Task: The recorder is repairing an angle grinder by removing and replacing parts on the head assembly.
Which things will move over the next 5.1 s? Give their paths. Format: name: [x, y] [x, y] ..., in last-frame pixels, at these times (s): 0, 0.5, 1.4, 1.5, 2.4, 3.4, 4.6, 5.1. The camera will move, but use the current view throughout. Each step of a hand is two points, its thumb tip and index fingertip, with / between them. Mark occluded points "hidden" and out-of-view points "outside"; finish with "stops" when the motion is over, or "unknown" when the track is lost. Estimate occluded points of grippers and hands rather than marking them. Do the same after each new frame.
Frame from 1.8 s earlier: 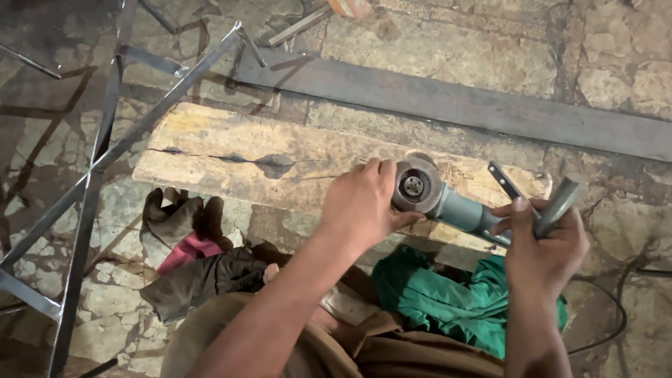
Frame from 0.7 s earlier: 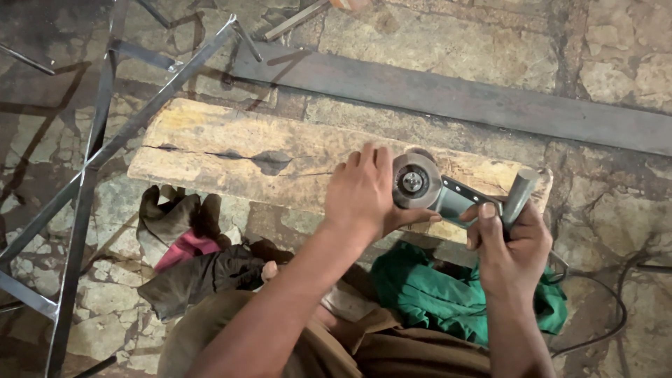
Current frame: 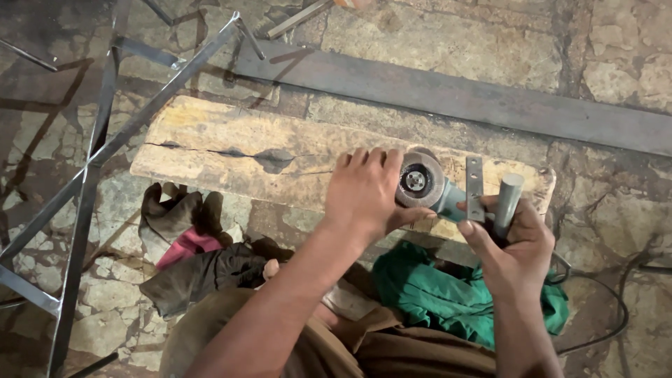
teal angle grinder: [452, 201] [452, 201] [454, 200] [454, 199] [453, 201] [455, 205] [465, 208] [473, 208]
flat metal pin spanner: [475, 191] [470, 183] [459, 184] [458, 185] [459, 189] [465, 191] [453, 180] [445, 172]
round steel rod: [505, 208] [499, 207] [490, 204] [487, 204] [492, 205] [510, 201] [535, 204] [669, 253]
left hand: [436, 221]/[396, 147] [411, 213]/[417, 144] [445, 222]/[406, 140] [441, 223]/[398, 145] [418, 211]/[378, 170] [402, 192]/[450, 169] [449, 190]/[454, 173] [442, 185]/[448, 168]
right hand: [469, 218]/[483, 203] [478, 213]/[499, 200] [473, 208]/[484, 203] [470, 209]/[482, 202] [473, 210]/[485, 210] [478, 203]/[487, 199] [518, 226]/[512, 214] [579, 236]/[554, 237]

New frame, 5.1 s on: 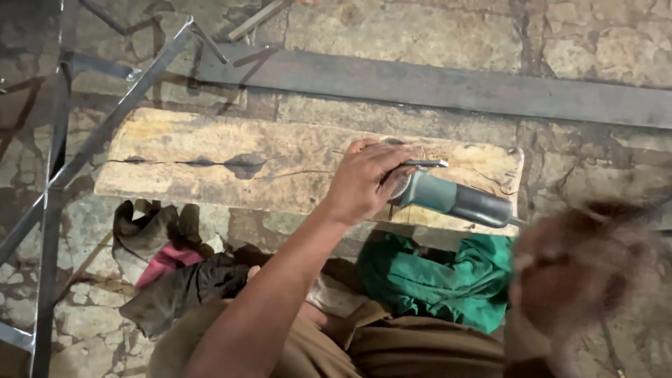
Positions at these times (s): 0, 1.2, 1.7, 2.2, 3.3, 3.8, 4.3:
round steel rod: [620, 220] [623, 225] [451, 186] [622, 215] [443, 186] [608, 207] [460, 186]
right hand: [539, 213]/[517, 216] [472, 196]/[455, 213] [438, 211]/[433, 217] [521, 199]/[485, 210] [423, 214]/[413, 221] [486, 197]/[483, 207] [428, 219]/[436, 234]

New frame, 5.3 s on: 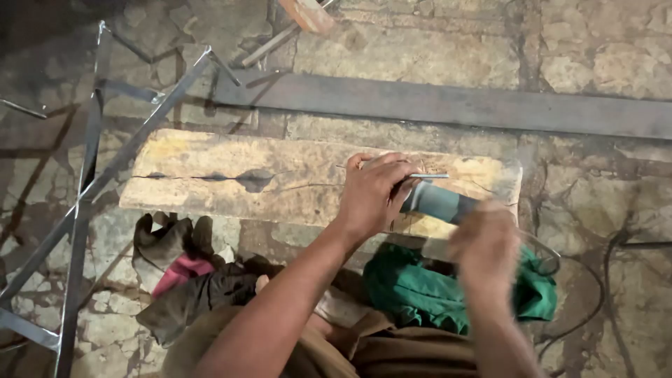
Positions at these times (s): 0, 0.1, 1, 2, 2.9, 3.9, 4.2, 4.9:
teal angle grinder: [441, 203] [440, 202] [444, 208] [438, 204] [435, 195] [438, 204] [436, 205] [427, 203]
flat metal pin spanner: [415, 175] [415, 174] [415, 175] [418, 175] [443, 211] [479, 197] [478, 198] [434, 191]
round steel rod: [499, 194] [598, 208] [585, 209] [458, 192] [496, 204] [551, 196] [553, 196] [482, 197]
left hand: [417, 182]/[417, 168] [414, 182]/[415, 170] [413, 182]/[417, 171] [416, 179]/[417, 168] [437, 221]/[435, 211] [397, 187]/[396, 167] [407, 196]/[390, 164] [410, 225]/[372, 154]
right hand: [474, 212]/[450, 220] [505, 211]/[478, 217] [510, 205]/[491, 213] [490, 196]/[465, 209] [453, 215]/[451, 210] [505, 195]/[510, 206] [502, 197]/[507, 207] [446, 200]/[445, 202]

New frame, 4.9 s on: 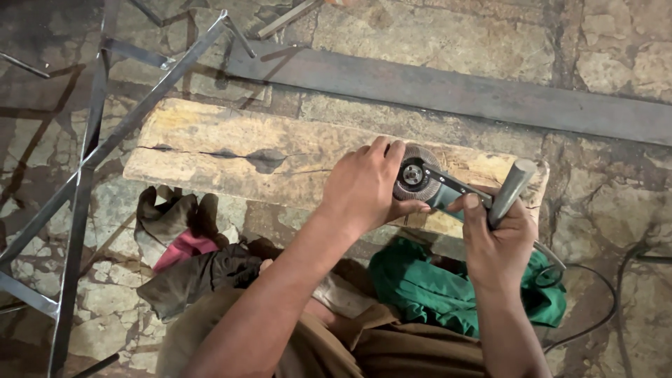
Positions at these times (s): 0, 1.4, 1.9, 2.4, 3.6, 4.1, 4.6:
teal angle grinder: [449, 196] [473, 204] [470, 201] [474, 196] [473, 203] [473, 202] [470, 198]
flat metal pin spanner: [457, 185] [454, 172] [447, 174] [457, 170] [451, 177] [458, 175] [452, 171]
round steel rod: [509, 194] [650, 227] [480, 196] hidden [541, 196] [627, 219] [496, 189]
left hand: [428, 218]/[393, 140] [443, 178]/[444, 162] [441, 182]/[445, 166] [442, 178]/[444, 162] [444, 182]/[445, 169] [445, 178]/[446, 165] [446, 176]/[446, 164]
right hand: [470, 195]/[468, 196] [616, 259]/[597, 237] [478, 227]/[478, 221] [521, 220]/[496, 221] [522, 207]/[502, 208] [561, 212]/[520, 213] [515, 214]/[490, 218]

